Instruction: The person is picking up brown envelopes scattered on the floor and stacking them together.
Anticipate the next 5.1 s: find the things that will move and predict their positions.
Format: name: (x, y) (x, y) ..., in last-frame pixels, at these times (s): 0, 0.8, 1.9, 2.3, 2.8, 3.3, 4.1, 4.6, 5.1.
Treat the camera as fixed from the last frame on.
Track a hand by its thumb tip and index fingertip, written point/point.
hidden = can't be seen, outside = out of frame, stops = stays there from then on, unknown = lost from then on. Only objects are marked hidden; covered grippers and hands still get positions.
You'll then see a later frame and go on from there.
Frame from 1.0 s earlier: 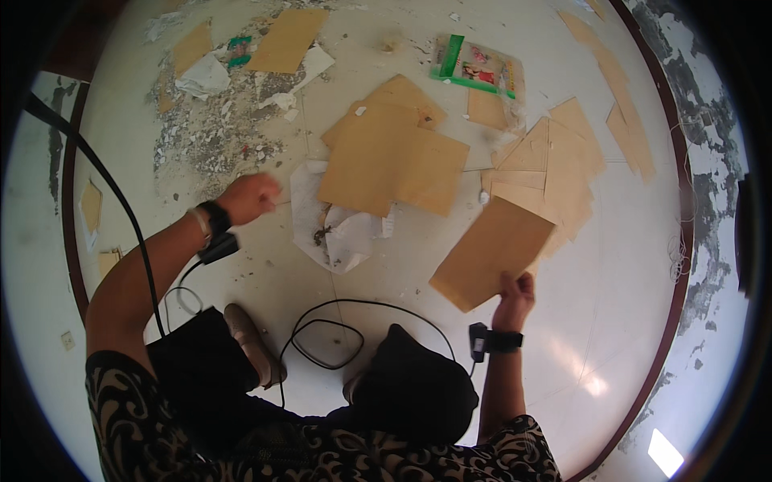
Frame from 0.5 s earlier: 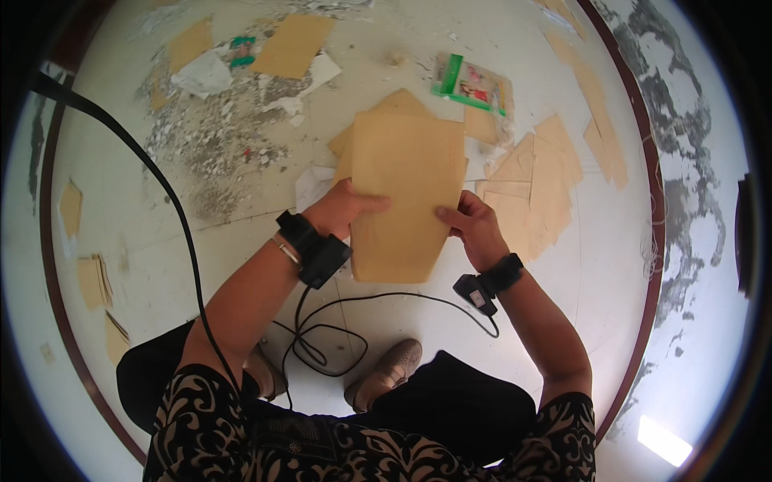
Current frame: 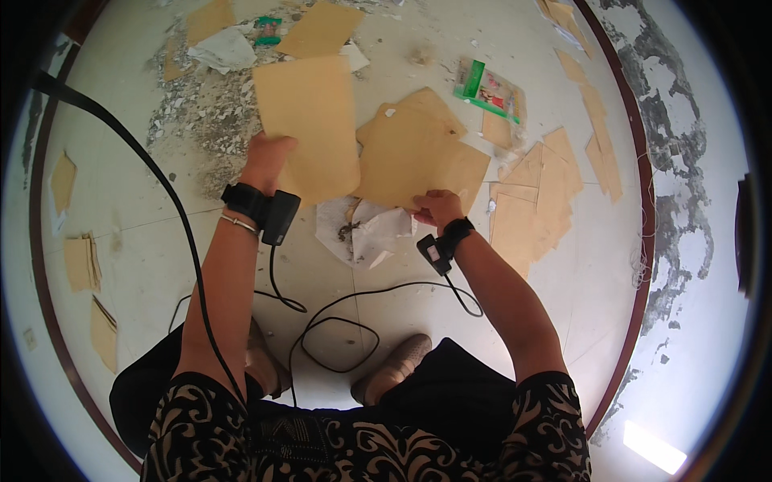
brown envelope: (308, 127) (341, 144) hidden hidden hidden hidden hidden hidden hidden
brown envelope: (401, 161) (447, 137) (372, 169) (338, 141) (366, 129) hidden hidden hidden hidden
brown envelope: (460, 175) (460, 175) (460, 175) (441, 158) (467, 208) (422, 204) (288, 122) (298, 115) (335, 122)
stained brown envelope: (420, 110) (420, 110) (420, 110) (420, 110) (420, 110) (420, 110) (420, 110) (456, 128) hidden
left hand: (294, 141)/(298, 132) (324, 147)/(332, 139) (354, 163)/(359, 154) (317, 135)/(321, 130) (346, 134)/(349, 127) (397, 180)/(411, 187) (276, 122)/(283, 120) (287, 116)/(289, 112) (331, 130)/(332, 124)
right hand: (416, 194)/(419, 197) (502, 182)/(495, 170) (506, 176)/(512, 179) (484, 177)/(486, 174) (521, 203)/(516, 193) (485, 177)/(481, 178) (408, 176)/(405, 171) (505, 140)/(514, 135) (560, 164)/(559, 167)

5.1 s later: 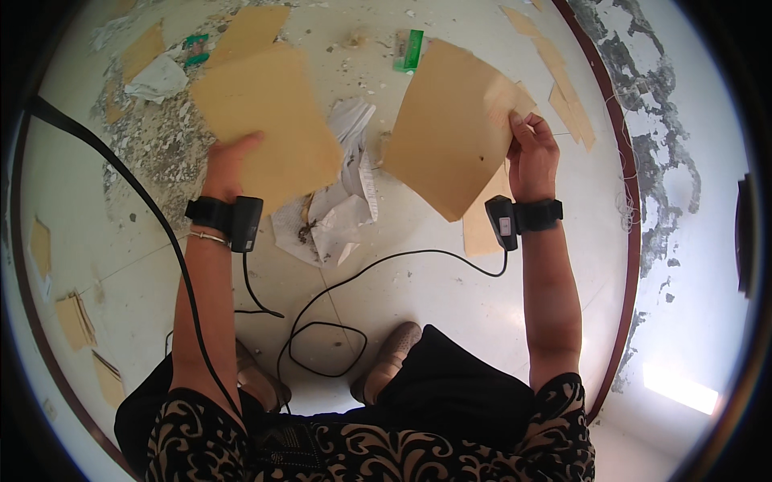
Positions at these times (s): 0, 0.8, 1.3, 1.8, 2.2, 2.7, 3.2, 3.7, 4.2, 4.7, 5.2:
brown envelope: (268, 124) (277, 132) (283, 128) (282, 130) (283, 126) (293, 132) (335, 158) hidden hidden hidden hidden
creased brown envelope: (456, 127) (387, 211) (387, 211) (386, 208) (467, 161) (495, 172) (503, 96) (362, 164) (374, 160) (289, 105) (304, 124)
stained brown envelope: hidden hidden hidden hidden (383, 222) (383, 222) (383, 222) (383, 222) (383, 222) (383, 222) (446, 139)
left hand: (262, 134)/(265, 126) (264, 133)/(264, 127) (274, 133)/(272, 126) (273, 133)/(270, 124) (276, 128)/(274, 122) (283, 136)/(282, 127) (324, 161)/(327, 152) (336, 163)/(347, 156) (344, 153)/(352, 148) (252, 118)/(256, 107) (273, 132)/(276, 120)
right hand: (518, 116)/(518, 120) (406, 272)/(404, 267) (369, 269)/(378, 242) (389, 261)/(390, 258) (509, 184)/(504, 181) (568, 181)/(548, 155) (567, 143)/(555, 122) (394, 237)/(382, 237) (373, 227)/(363, 231) (425, 195)/(443, 164) (512, 151)/(511, 146)

